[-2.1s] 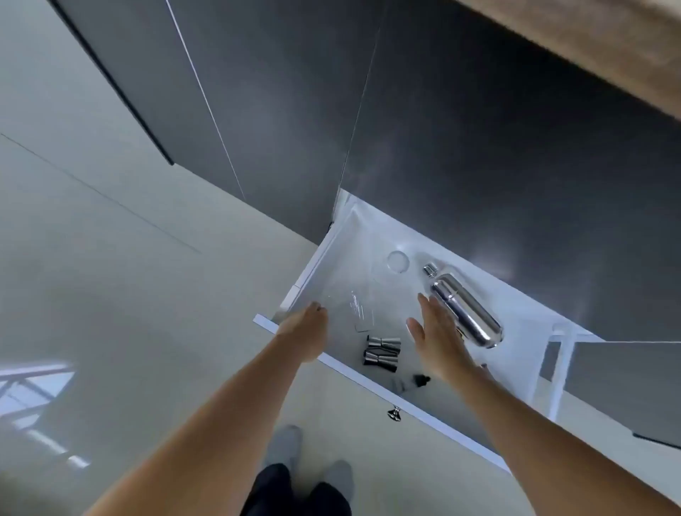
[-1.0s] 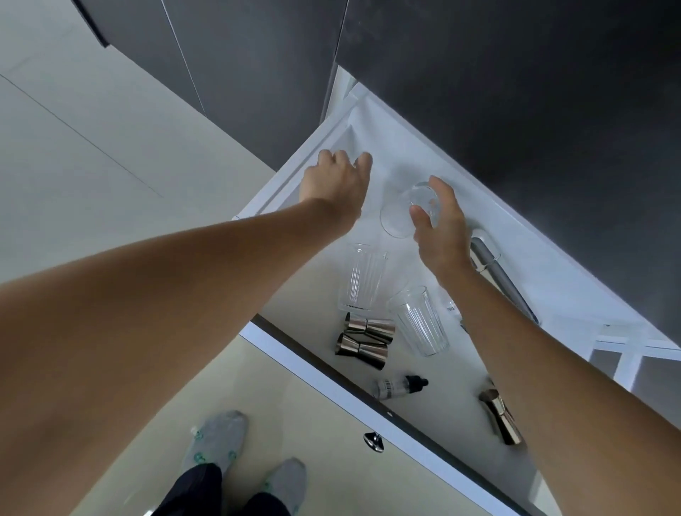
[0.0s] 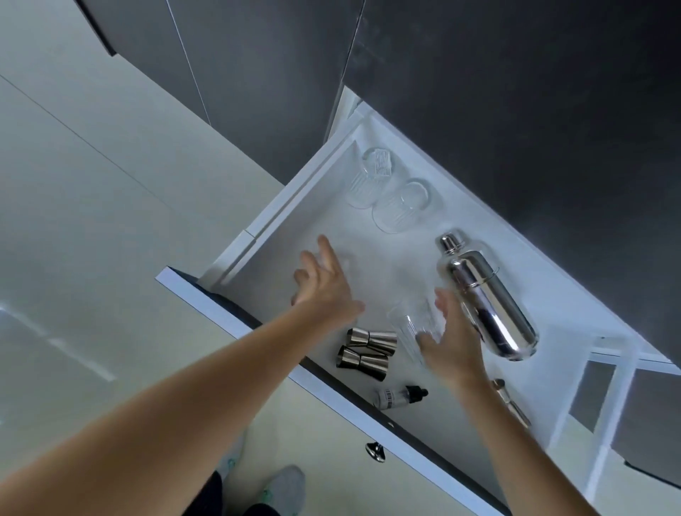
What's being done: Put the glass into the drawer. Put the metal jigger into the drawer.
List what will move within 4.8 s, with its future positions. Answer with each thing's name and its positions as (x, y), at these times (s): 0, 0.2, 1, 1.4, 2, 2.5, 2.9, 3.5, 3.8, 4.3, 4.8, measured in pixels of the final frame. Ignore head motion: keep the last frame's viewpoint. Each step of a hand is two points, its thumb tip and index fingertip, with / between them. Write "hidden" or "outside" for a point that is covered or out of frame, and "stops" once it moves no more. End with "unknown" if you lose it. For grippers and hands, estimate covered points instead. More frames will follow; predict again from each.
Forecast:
clear ribbed glass: (345, 271) (337, 284) (333, 221) (356, 207) stops
clear ribbed glass: (413, 328) (422, 331) (388, 257) (380, 240) (389, 236) stops
steel jigger: (371, 340) (371, 340) (371, 340) (371, 340) (386, 289) (378, 288) (342, 293) (326, 248) (321, 251) stops
steel jigger: (363, 363) (363, 363) (363, 363) (363, 363) (363, 363) (386, 317) (378, 318) (360, 273) stops
steel jigger: (499, 425) (499, 425) (499, 425) (499, 425) (499, 425) (499, 425) (499, 425) (499, 425) (499, 425) (499, 425) (480, 422)
left hand: (362, 304)/(320, 237) (355, 311)/(311, 240) (341, 231)/(330, 187) (352, 221)/(355, 179) (349, 279)/(353, 268) (352, 284)/(355, 271) (334, 293)/(337, 273) (326, 263)/(330, 240) (340, 279)/(351, 218) (481, 418)/(499, 406) (470, 422)/(477, 411)
right hand: (421, 333)/(434, 289) (411, 369)/(432, 320) (388, 262)/(404, 225) (380, 242)/(398, 208) (394, 321)/(404, 321) (373, 310)/(394, 315) (360, 309)/(372, 319) (345, 280)/(356, 274) (380, 326)/(391, 308) (551, 457)/(538, 425) (536, 436)/(533, 396)

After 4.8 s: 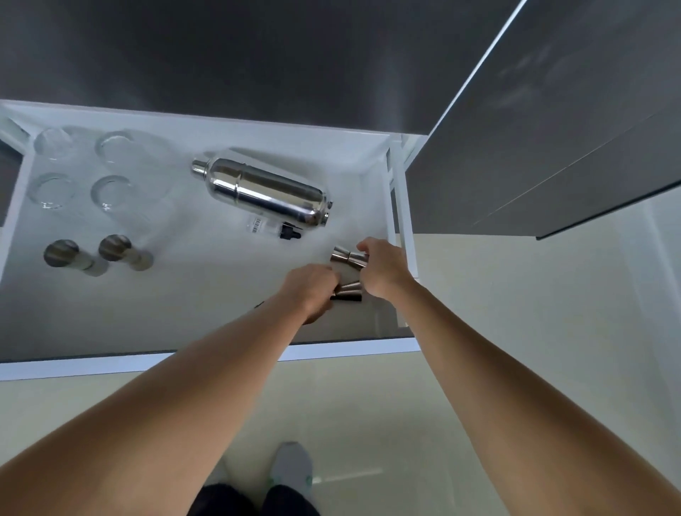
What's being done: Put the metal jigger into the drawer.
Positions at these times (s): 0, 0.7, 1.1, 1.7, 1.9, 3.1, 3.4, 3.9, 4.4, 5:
steel jigger: (343, 291) (170, 265) (104, 297) (144, 290) (152, 295) (150, 300) (143, 300) (81, 304) (62, 305) (62, 306)
steel jigger: (352, 259) (261, 263) (163, 280) (210, 275) (201, 273) (182, 273) (173, 278) (147, 289) (128, 297) (120, 298)
left hand: (329, 298)/(334, 285) (171, 293)/(172, 265) (110, 310)/(115, 279) (144, 316)/(140, 292) (152, 315)/(155, 289) (151, 317)/(166, 284) (142, 316)/(137, 305) (74, 326)/(95, 287) (53, 318)/(74, 285) (103, 265)/(108, 231)
right hand: (377, 268)/(364, 240) (251, 270)/(256, 251) (143, 299)/(137, 277) (191, 289)/(191, 265) (176, 295)/(181, 258) (180, 291)/(179, 252) (167, 291)/(156, 257) (137, 303)/(128, 271) (116, 309)/(107, 278) (224, 252)/(226, 238)

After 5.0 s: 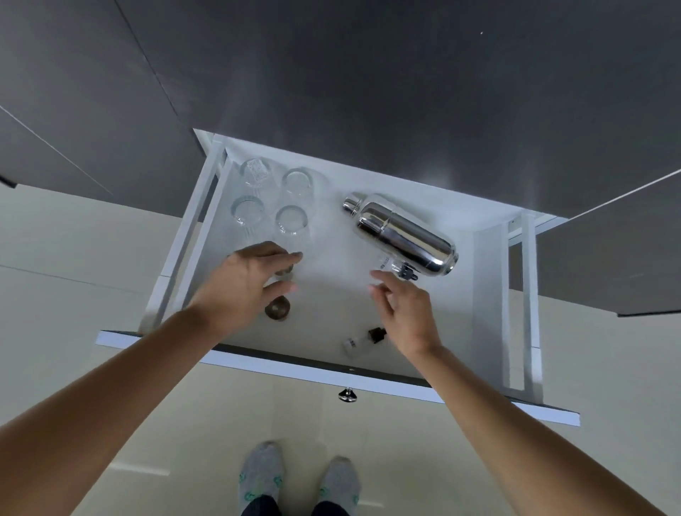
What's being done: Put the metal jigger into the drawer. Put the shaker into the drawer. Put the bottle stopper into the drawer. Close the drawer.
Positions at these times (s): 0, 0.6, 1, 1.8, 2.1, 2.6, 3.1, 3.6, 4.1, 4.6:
steel cocktail shaker: (402, 236) (410, 248) (474, 317) (469, 314) stops
clear bottle stopper with black tip: (364, 342) (364, 342) (364, 342) (364, 342) (414, 329) (370, 272) (351, 258) stops
clear bottle stopper with black tip: (399, 269) (399, 269) (399, 269) (391, 257) (358, 278) (330, 264) (330, 255) stops
white drawer with dark front: (353, 279) (353, 279) (353, 279) (353, 279) (353, 279) (353, 279) (353, 279) (359, 280) (372, 263) (379, 214)
left hand: (292, 285)/(298, 257) (403, 258)/(382, 219) (444, 317)/(463, 281) (364, 280)/(398, 252) (346, 282)/(357, 275) (337, 268)/(332, 260) (325, 275)/(324, 241) (302, 380)/(209, 368) (313, 351)/(224, 336) (328, 274)/(247, 255)
right hand: (371, 288)/(371, 275) (418, 277)/(430, 232) (452, 330)/(481, 286) (455, 329)/(432, 298) (406, 324)/(376, 312) (355, 276)/(361, 270) (351, 290)/(363, 258) (426, 388)/(493, 373) (425, 367)/(495, 370) (432, 289)/(501, 295)

